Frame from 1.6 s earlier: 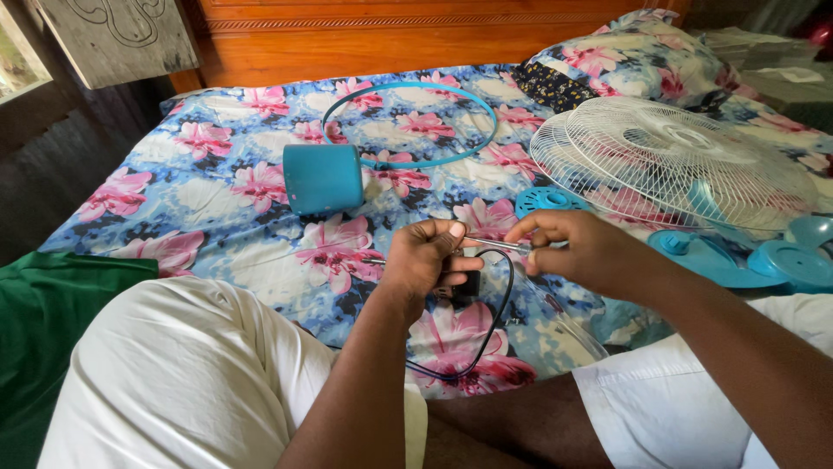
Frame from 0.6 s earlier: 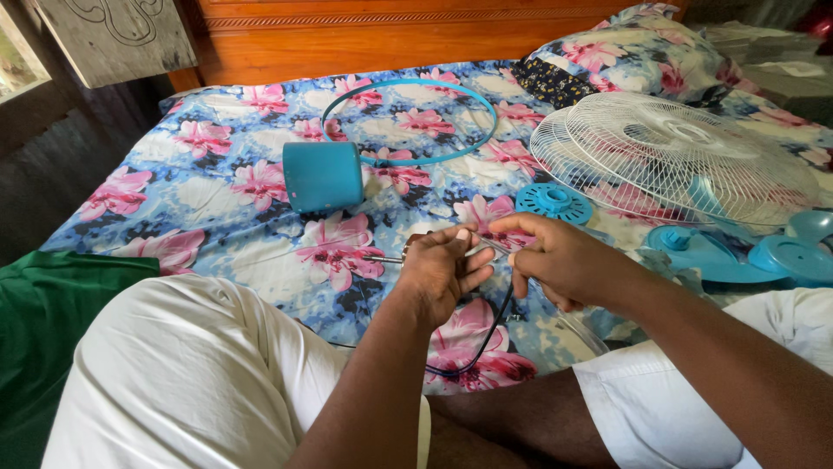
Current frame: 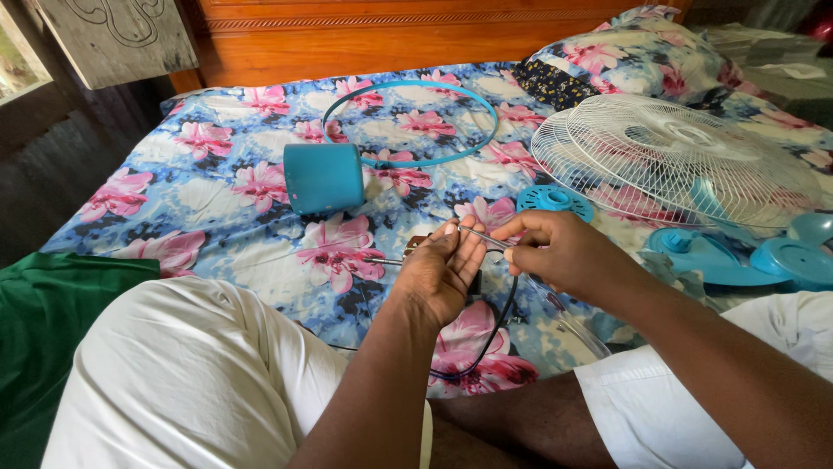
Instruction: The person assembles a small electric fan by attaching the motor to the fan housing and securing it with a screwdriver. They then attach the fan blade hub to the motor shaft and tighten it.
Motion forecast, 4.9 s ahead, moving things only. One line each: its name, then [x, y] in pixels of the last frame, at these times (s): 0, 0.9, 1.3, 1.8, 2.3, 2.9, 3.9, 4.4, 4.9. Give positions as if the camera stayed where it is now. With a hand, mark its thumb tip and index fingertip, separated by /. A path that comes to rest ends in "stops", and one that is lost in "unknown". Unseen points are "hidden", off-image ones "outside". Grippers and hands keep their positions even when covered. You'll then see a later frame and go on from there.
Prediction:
metal fan motor with black cord: [419, 251] [419, 251] [419, 251] [419, 251] [419, 251] [419, 251] [449, 265] [447, 257] [433, 220]
clear-handled screwdriver: [495, 241] [581, 318] [586, 314] [578, 315] hidden hidden [644, 309] [553, 286] [565, 302]
left hand: [450, 228]/[457, 222] [478, 235]/[475, 228] [476, 233]/[481, 237] [478, 231]/[484, 239] [486, 234]/[491, 241] [493, 250]/[490, 255] [440, 233]/[426, 231] [466, 269]/[419, 239] [431, 215]/[396, 211]
right hand: [515, 254]/[496, 241] [507, 270]/[484, 238] [512, 268]/[488, 241] [505, 258]/[505, 256] [503, 254]/[511, 248] [500, 261]/[503, 258] [556, 243]/[554, 245] [547, 274]/[548, 276] [533, 259]/[543, 250]

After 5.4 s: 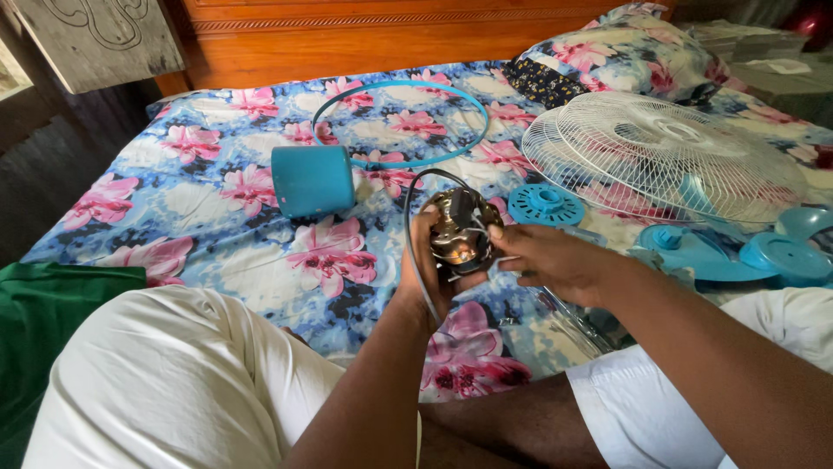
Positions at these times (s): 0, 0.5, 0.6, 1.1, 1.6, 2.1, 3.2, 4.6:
metal fan motor with black cord: [461, 232] [485, 223] [487, 229] [484, 237] [556, 147] [540, 73] [480, 271] [480, 271]
blue slotted round motor cover: [545, 206] [545, 206] [545, 206] [545, 206] [545, 206] [462, 140] [456, 182] [467, 208]
small blue ring nut: [548, 198] [548, 198] [548, 198] [548, 198] hidden hidden hidden [441, 199]
left hand: [431, 210]/[458, 208] [493, 259]/[471, 185] [480, 221]/[461, 181] [408, 183]/[419, 217] [457, 190]/[446, 186] [463, 159]/[437, 129] [432, 150]/[475, 174] [466, 201]/[439, 185]
right hand: [497, 225]/[487, 237] [511, 207]/[477, 245] [514, 209]/[481, 241] [508, 220]/[488, 247] [591, 124]/[542, 158] [581, 32]/[529, 68] [529, 202]/[510, 221] [509, 187]/[499, 197]

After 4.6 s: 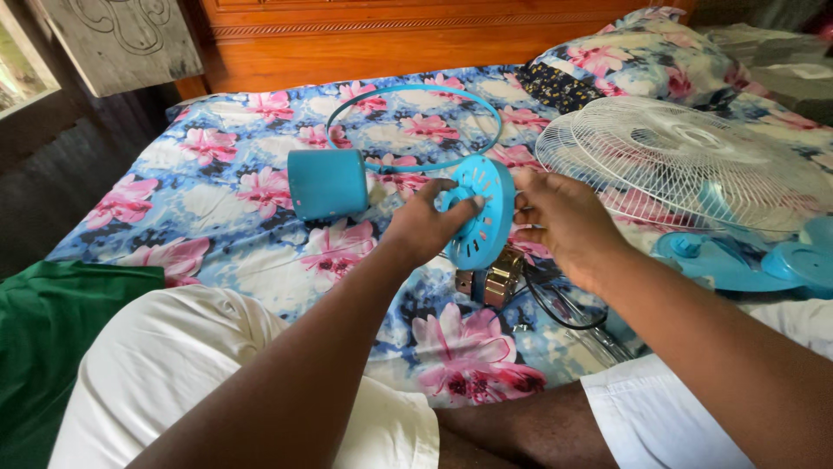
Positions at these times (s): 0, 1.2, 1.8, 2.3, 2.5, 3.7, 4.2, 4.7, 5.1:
metal fan motor with black cord: [491, 278] [491, 278] [491, 278] [496, 271] [487, 268] [501, 215] [459, 277] [457, 304] [453, 274]
blue slotted round motor cover: [479, 212] [470, 197] [492, 179] [464, 184] [446, 171] [475, 183] [476, 232] [470, 268] [463, 275]
small blue ring nut: [452, 203] [442, 203] hidden hidden hidden [372, 252] stops
left hand: [477, 205]/[450, 189] [429, 174]/[438, 214] [398, 174]/[403, 208] [392, 154]/[443, 171] [360, 148]/[423, 158] [426, 170]/[496, 224] [446, 229]/[470, 243] [440, 262]/[453, 267] [432, 263]/[441, 260]
right hand: [522, 192]/[511, 202] [478, 260]/[481, 258] [497, 225]/[491, 221] [481, 280]/[498, 219] [487, 296]/[501, 240] [510, 223]/[525, 170] [483, 289]/[465, 260] [508, 263]/[481, 262] [479, 268]/[480, 237]

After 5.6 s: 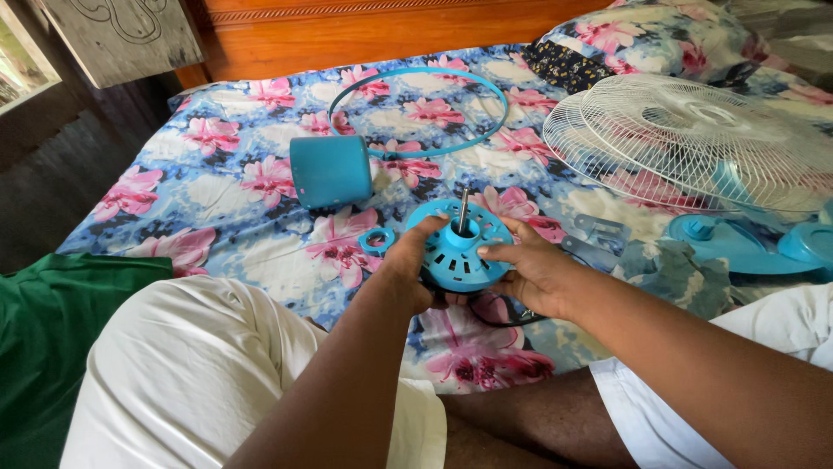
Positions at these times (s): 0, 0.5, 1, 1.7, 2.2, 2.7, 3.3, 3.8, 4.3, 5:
left hand: [443, 217]/[451, 240] [444, 218]/[436, 242] [448, 223]/[442, 242] [447, 222]/[441, 241] [421, 226]/[435, 238] [420, 218]/[427, 232] [429, 217]/[428, 236] [427, 217]/[424, 234] [425, 217]/[424, 234] [439, 225]/[440, 240]

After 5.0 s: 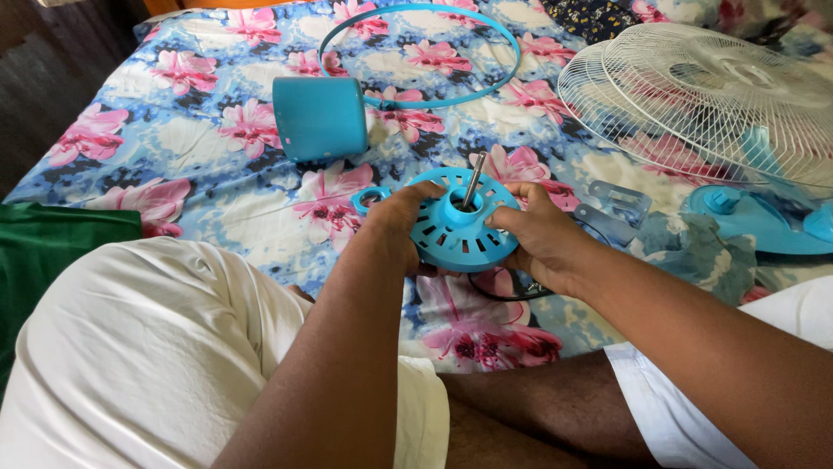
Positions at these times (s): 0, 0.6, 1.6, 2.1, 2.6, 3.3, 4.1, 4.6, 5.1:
left hand: [444, 187]/[443, 204] [448, 194]/[437, 211] [445, 203]/[446, 212] [441, 204]/[445, 207] [442, 205]/[446, 209] [443, 202]/[448, 218] [437, 196]/[438, 216] [439, 199]/[435, 219] [446, 199]/[437, 218]
right hand: [489, 220]/[499, 193] [495, 221]/[498, 196] [489, 221]/[493, 193] [489, 217]/[487, 188] [489, 220]/[485, 190] [488, 211]/[485, 186] [565, 248]/[552, 249] [540, 293]/[536, 284] [503, 190]/[499, 188]

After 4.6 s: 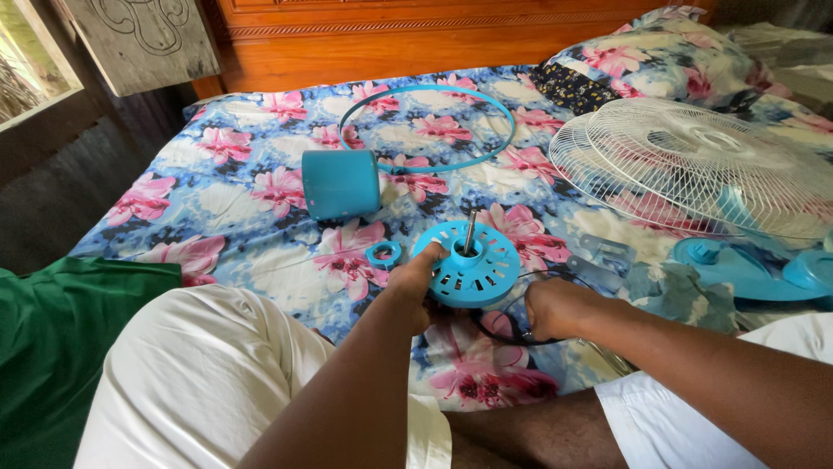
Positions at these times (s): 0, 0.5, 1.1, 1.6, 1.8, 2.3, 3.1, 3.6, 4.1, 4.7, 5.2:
right hand: [541, 334]/[538, 326] [499, 241]/[496, 240] [485, 241]/[475, 236] [484, 241]/[477, 238] [487, 240]/[477, 235] [485, 240]/[485, 238] [487, 241]/[485, 234] [491, 245]/[481, 239] [490, 242]/[481, 238] [492, 246]/[482, 239] [499, 229]/[499, 226]

